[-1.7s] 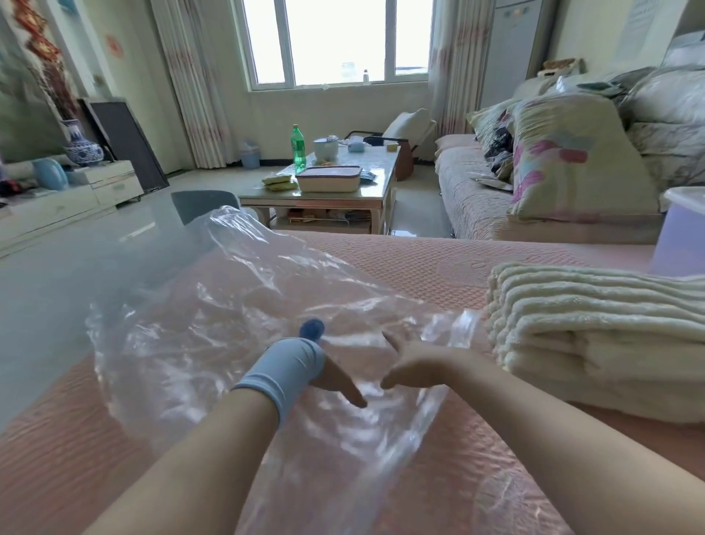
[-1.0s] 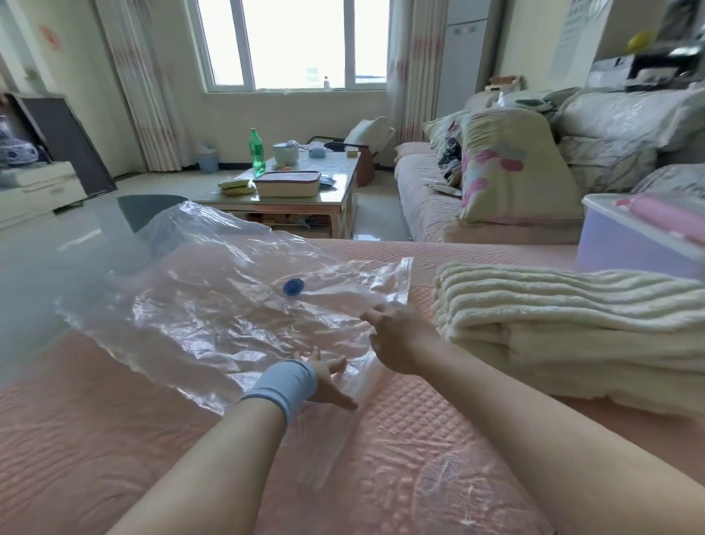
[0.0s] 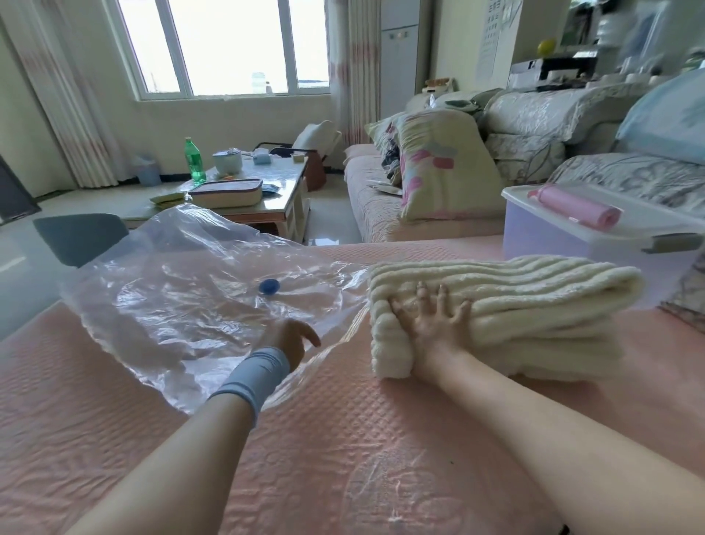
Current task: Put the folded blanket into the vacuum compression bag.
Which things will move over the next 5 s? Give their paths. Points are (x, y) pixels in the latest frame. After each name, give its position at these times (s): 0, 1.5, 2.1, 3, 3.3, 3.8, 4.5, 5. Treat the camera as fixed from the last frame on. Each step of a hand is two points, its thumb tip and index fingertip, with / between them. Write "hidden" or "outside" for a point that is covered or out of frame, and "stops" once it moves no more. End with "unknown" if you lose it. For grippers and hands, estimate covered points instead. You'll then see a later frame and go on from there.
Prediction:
clear vacuum bag with blue valve: (215, 303) (169, 285) (170, 296) (141, 316) (159, 304) (107, 281) (120, 306) (152, 266)
folded cream ribbed blanket: (496, 317) (396, 322) (394, 323) (295, 330) (286, 316) (221, 315) (225, 314) (243, 254)
left hand: (293, 336)/(318, 340) (269, 283)/(307, 245) (314, 282)/(323, 266) (297, 293)/(302, 271) (311, 283)/(322, 265) (298, 291)/(307, 273) (294, 333)/(274, 281) (284, 257)/(295, 215)
right hand: (400, 334)/(391, 290) (300, 348)/(305, 282) (382, 352)/(369, 293) (345, 384)/(366, 281) (353, 317)/(351, 296) (280, 354)/(284, 308) (293, 342)/(305, 301) (296, 263)/(301, 249)

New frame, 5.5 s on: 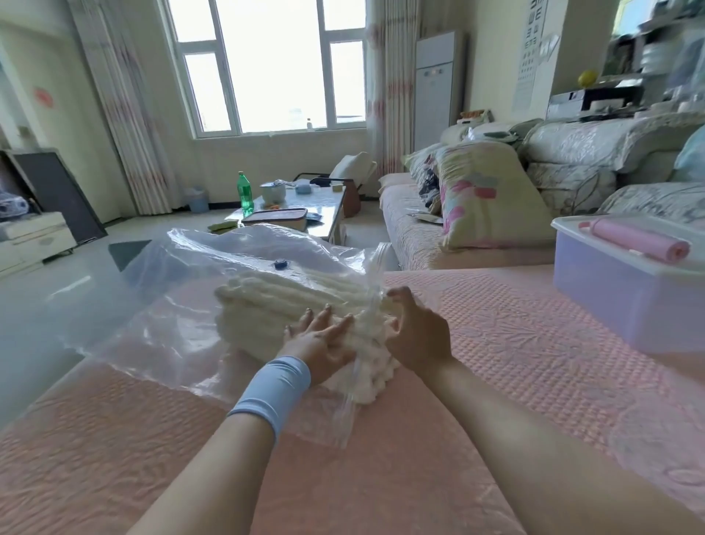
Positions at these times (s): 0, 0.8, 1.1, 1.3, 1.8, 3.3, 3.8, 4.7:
clear vacuum bag with blue valve: (242, 320) (254, 307) (312, 303) (319, 301) (332, 307) (374, 297) (375, 301) (391, 295)
folded cream ribbed blanket: (308, 329) (325, 337) (336, 374) (345, 380) (353, 368) (378, 343) (378, 343) (384, 341)
left hand: (355, 350)/(353, 314) (344, 396)/(330, 316) (267, 416)/(293, 335) (340, 386)/(344, 298) (362, 357)/(384, 316) (433, 327)/(457, 314) (438, 295)/(453, 290) (306, 361)/(312, 370)
right hand: (390, 328)/(386, 297) (349, 344)/(339, 329) (351, 342)/(329, 321) (441, 330)/(417, 299) (455, 337)/(438, 337) (447, 330)/(464, 350) (485, 332)/(480, 347) (351, 410)/(352, 333)

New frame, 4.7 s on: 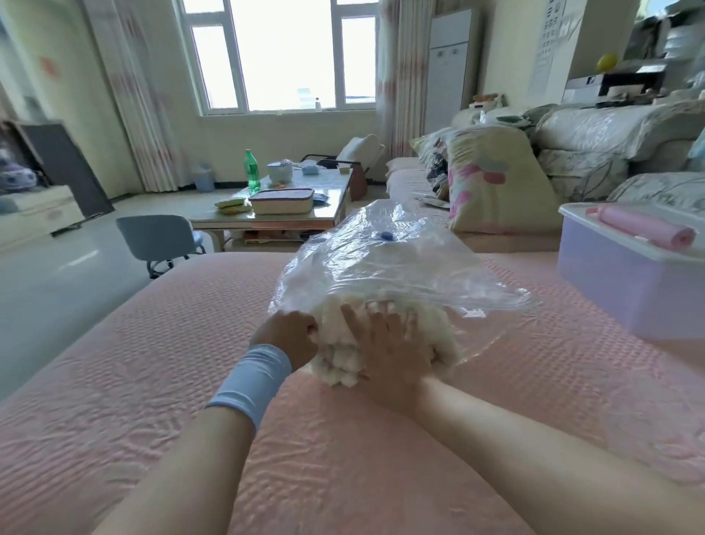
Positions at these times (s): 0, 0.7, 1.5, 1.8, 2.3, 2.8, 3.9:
clear vacuum bag with blue valve: (391, 270) (379, 267) (389, 258) (375, 266) (371, 270) (375, 286) (398, 209)
folded cream ribbed blanket: (383, 314) (391, 303) (405, 281) (412, 280) (403, 277) (411, 279) (423, 218)
left hand: (308, 331)/(313, 340) (349, 315)/(337, 299) (328, 323)/(344, 325) (330, 350)/(338, 340) (351, 309)/(338, 272) (308, 382)/(336, 330) (382, 228)/(382, 231)
right hand: (350, 378)/(352, 305) (361, 340)/(364, 288) (378, 300)/(365, 284) (398, 334)/(381, 310) (373, 319)/(367, 285) (380, 376)/(382, 318) (413, 233)/(410, 241)

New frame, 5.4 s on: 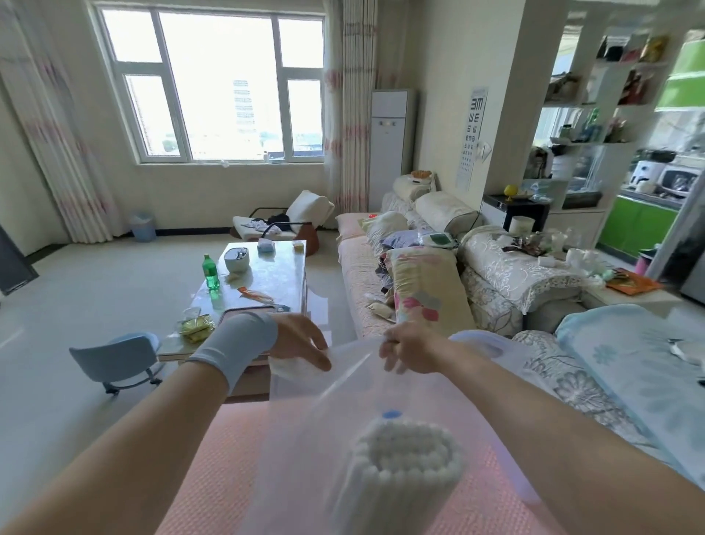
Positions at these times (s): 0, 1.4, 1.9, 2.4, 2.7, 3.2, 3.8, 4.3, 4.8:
clear vacuum bag with blue valve: (369, 441) (311, 447) (306, 442) (302, 382) (302, 371) (334, 517) outside (320, 524) outside
folded cream ribbed blanket: (397, 480) (296, 492) (294, 481) (291, 426) (289, 387) (322, 471) (321, 496) (319, 485) (340, 498)
left hand: (331, 367)/(325, 352) (267, 399)/(264, 400) (274, 412)/(269, 404) (270, 320)/(265, 325) (276, 337)/(275, 343) (326, 508)/(327, 498) (320, 502)/(320, 473) (321, 486)/(308, 458) (316, 533)/(320, 498)
right hand: (392, 342)/(387, 358) (341, 308)/(335, 316) (320, 335)/(318, 338) (341, 284)/(328, 287) (356, 312)/(329, 311) (408, 527)/(394, 519) (374, 498)/(354, 490) (343, 494)/(339, 463) outside/(359, 506)

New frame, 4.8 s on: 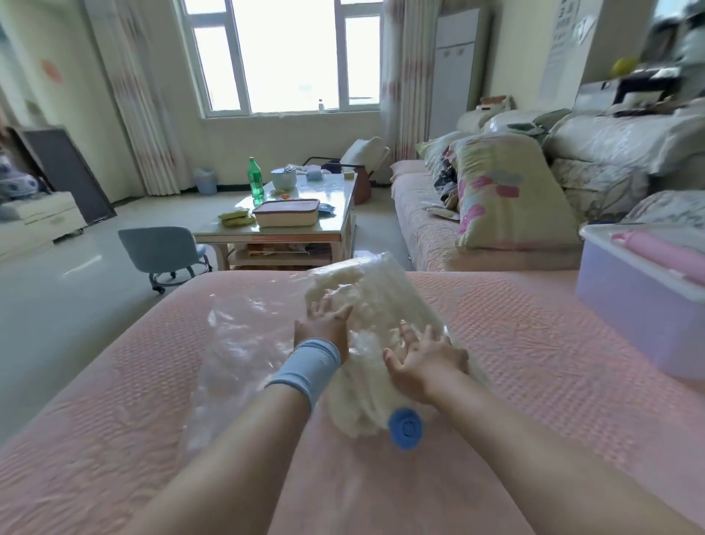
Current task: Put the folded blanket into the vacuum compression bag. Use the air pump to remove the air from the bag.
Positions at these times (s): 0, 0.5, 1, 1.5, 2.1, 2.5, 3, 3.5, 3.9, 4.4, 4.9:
clear vacuum bag with blue valve: (342, 392) (370, 413) (416, 339) (423, 360) (418, 326) stops
folded cream ribbed blanket: (380, 342) (416, 361) (444, 299) (459, 303) (465, 299) stops
pink hand air pump: (664, 250) (664, 250) (664, 250) (664, 250) (664, 250) (674, 250) (597, 264) (584, 338) (584, 348) stops
small white sealing clip: hidden hidden hidden hidden hidden hidden hidden hidden hidden (602, 294) (452, 371)
left hand: (342, 337)/(350, 297) (420, 385)/(392, 336) (438, 316)/(418, 280) (424, 372)/(386, 340) (602, 287)/(593, 265) (687, 269)/(683, 247) (630, 269)/(605, 260) (621, 335)/(591, 323) (664, 276)/(662, 257) (598, 300)/(598, 294) (446, 371)/(448, 364)
right hand: (386, 348)/(406, 321) (418, 402)/(429, 345) (451, 312)/(465, 275) (466, 350)/(480, 315) (685, 284)/(657, 270) (701, 271)/outside (675, 267)/(670, 249) (704, 273)/(675, 273) outside/(693, 254) (598, 298)/(608, 272) (453, 377)/(455, 381)

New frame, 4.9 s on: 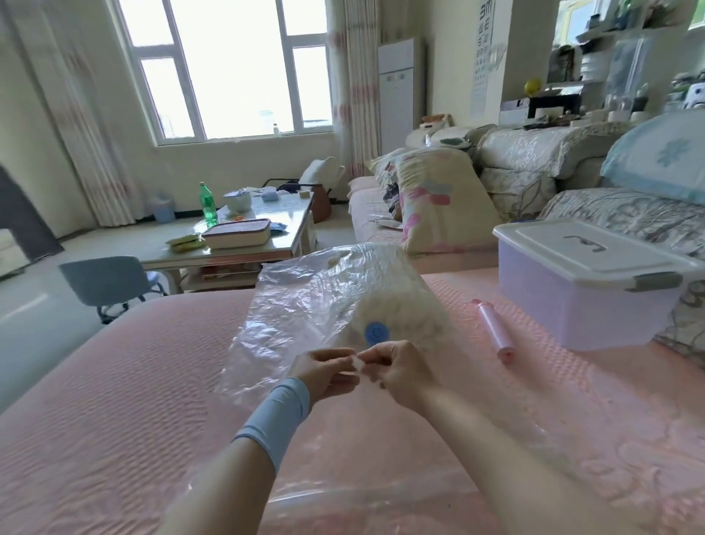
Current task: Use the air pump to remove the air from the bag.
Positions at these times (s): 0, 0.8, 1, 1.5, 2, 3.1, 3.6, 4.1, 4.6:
clear vacuum bag with blue valve: (352, 359) (360, 374) (361, 378) (354, 373) (355, 375) (354, 373) (352, 370) (356, 370) (358, 366)
small white sealing clip: (358, 362) (173, 475) hidden hidden hidden (169, 513) (173, 524) (186, 527) hidden
left hand: (353, 362)/(356, 357) (181, 470)/(178, 474) (170, 514)/(163, 516) (168, 499)/(168, 504) (140, 493)/(141, 496) (166, 512)/(171, 508) (171, 518)/(173, 514) (184, 519)/(185, 520) (191, 515)/(195, 516)
right hand: (359, 367)/(357, 370) outside/(229, 472) (236, 519)/(234, 506) outside (165, 520)/(176, 502) (179, 499)/(173, 509) (168, 513)/(163, 523) (182, 514)/(184, 529) (187, 508)/(180, 530)

